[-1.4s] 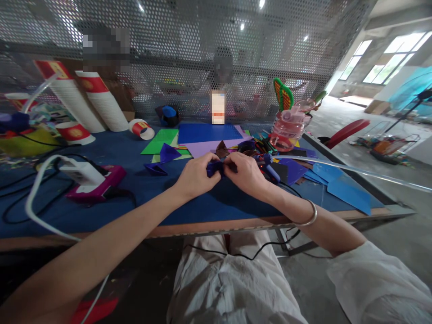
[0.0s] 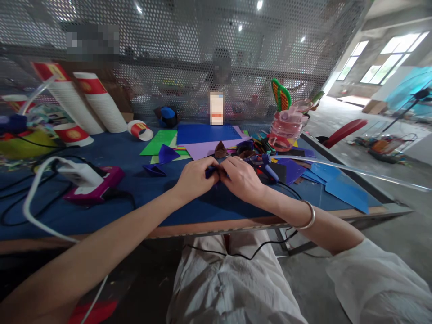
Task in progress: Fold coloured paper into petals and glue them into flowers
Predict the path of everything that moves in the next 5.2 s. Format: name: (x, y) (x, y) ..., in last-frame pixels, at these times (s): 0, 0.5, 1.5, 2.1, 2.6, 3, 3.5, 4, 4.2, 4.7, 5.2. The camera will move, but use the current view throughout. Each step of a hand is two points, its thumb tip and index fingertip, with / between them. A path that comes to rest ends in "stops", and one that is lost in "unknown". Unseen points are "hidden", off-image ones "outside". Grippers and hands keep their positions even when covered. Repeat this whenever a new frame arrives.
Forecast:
blue hot glue gun: (263, 162) (263, 162) (263, 162) (263, 162) (263, 162) (263, 164) (263, 159) (242, 162) (242, 165) stops
left hand: (215, 173)/(219, 170) (209, 162)/(210, 160) (214, 168)/(219, 167) (217, 169)/(220, 166) (214, 165)/(214, 164) (215, 165)/(215, 162) (212, 164)/(215, 164) (209, 163)/(211, 165) (209, 165)/(210, 167) (211, 167)/(212, 169) (211, 168)/(212, 170)
right hand: (222, 170)/(219, 174) (220, 164)/(221, 168) (223, 167)/(219, 168) (224, 165)/(221, 167) (246, 182)/(243, 181) (267, 173)/(271, 165) (251, 166)/(258, 168) (234, 169)/(238, 167) (236, 172)/(240, 171) (234, 174)/(238, 173) (233, 174)/(239, 174)

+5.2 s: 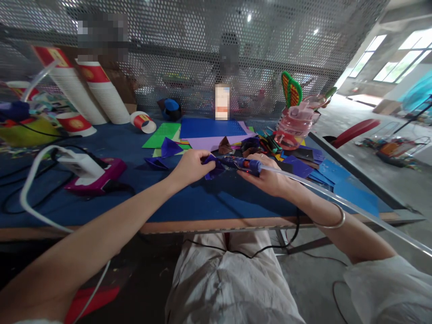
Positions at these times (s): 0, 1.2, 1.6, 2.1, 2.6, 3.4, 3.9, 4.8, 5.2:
blue hot glue gun: (244, 165) (254, 161) (283, 164) stops
left hand: (215, 164)/(215, 166) (212, 157)/(213, 160) (213, 159)/(214, 159) (214, 159)/(216, 160) (222, 164)/(222, 162) (224, 169)/(224, 168) (222, 168)/(223, 169) stops
right hand: (237, 171)/(243, 171) (247, 169)/(249, 168) (273, 172)/(274, 173) (281, 179)/(285, 171) (249, 169)/(247, 175) (222, 167)/(226, 168) (225, 169)/(226, 171) stops

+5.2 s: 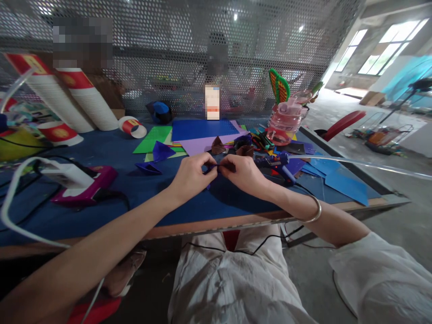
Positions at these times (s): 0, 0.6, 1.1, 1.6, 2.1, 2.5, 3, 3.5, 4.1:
left hand: (214, 169)/(217, 168) (214, 166)/(216, 166) (210, 163)/(212, 162) (215, 168)/(218, 166) (221, 159)/(219, 167) (217, 168)/(219, 171) (218, 172)/(221, 170) (221, 165)/(219, 170) (225, 183)/(223, 159)
right hand: (222, 169)/(220, 170) (222, 167)/(220, 169) (224, 156)/(218, 161) (220, 167)/(220, 168) (224, 166)/(224, 167) (223, 172)/(224, 174) (224, 172)/(226, 174) (224, 172)/(226, 173) (225, 167)/(225, 168)

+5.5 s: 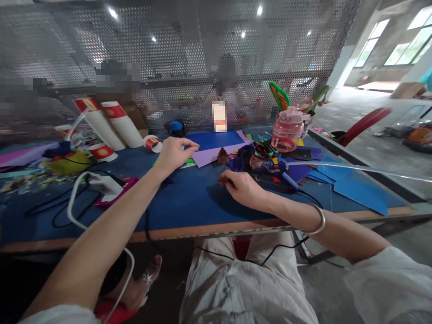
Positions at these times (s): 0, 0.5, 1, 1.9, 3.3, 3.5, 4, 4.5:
left hand: (197, 147)/(199, 149) (204, 150)/(201, 160) (236, 163)/(255, 166) (219, 160)/(217, 165) (204, 160)/(210, 163) (207, 169)/(219, 160) (209, 169)/(205, 171) (209, 163)/(203, 171)

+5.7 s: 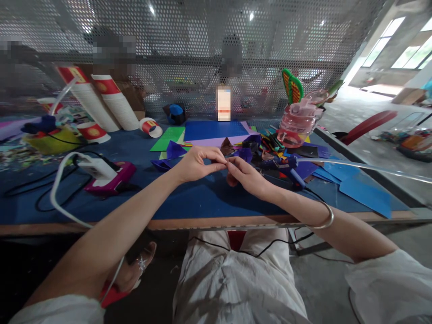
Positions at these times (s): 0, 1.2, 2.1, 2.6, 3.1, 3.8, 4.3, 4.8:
purple cone-shaped paper petal: (174, 150) (174, 150) (174, 150) (174, 150) (174, 150) (174, 150) (174, 150) (194, 148)
left hand: (230, 167)/(227, 169) (223, 169)/(219, 173) (226, 169)/(222, 174) (220, 163)/(211, 170) (227, 176)/(223, 173) (223, 160)/(214, 160) (178, 146)/(173, 141) (192, 147)/(186, 147)
right hand: (223, 162)/(224, 166) (222, 170)/(224, 165) (224, 169)/(225, 166) (230, 165)/(224, 164) (229, 164)/(225, 166) (221, 174)/(226, 177) (229, 177)/(218, 176) (224, 170)/(222, 169)

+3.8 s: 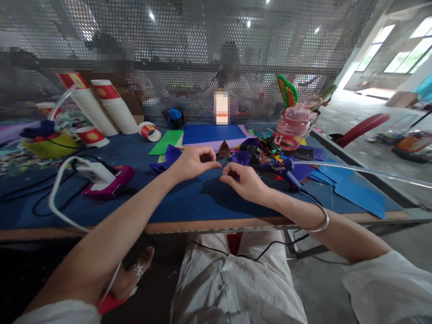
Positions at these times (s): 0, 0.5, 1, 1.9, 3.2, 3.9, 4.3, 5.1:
purple cone-shaped paper petal: (172, 154) (172, 154) (192, 151) (219, 179) (221, 173) (226, 164) (227, 168) (220, 178)
purple folded paper petal: (160, 167) (160, 167) (160, 167) (161, 171) (218, 163) (216, 158) (218, 160) (221, 170)
left hand: (221, 163)/(212, 163) (176, 149)/(172, 144) (191, 151)/(185, 150) (172, 167)/(155, 168) (216, 178)/(232, 159) (220, 163)/(225, 156) (222, 163)/(220, 160) (221, 171)/(225, 169)
right hand: (219, 177)/(224, 179) (227, 179)/(216, 179) (222, 172)/(220, 171) (223, 176)/(222, 176) (229, 170)/(235, 172) (231, 167)/(235, 169) (226, 170)/(224, 167) (230, 173)/(224, 176)

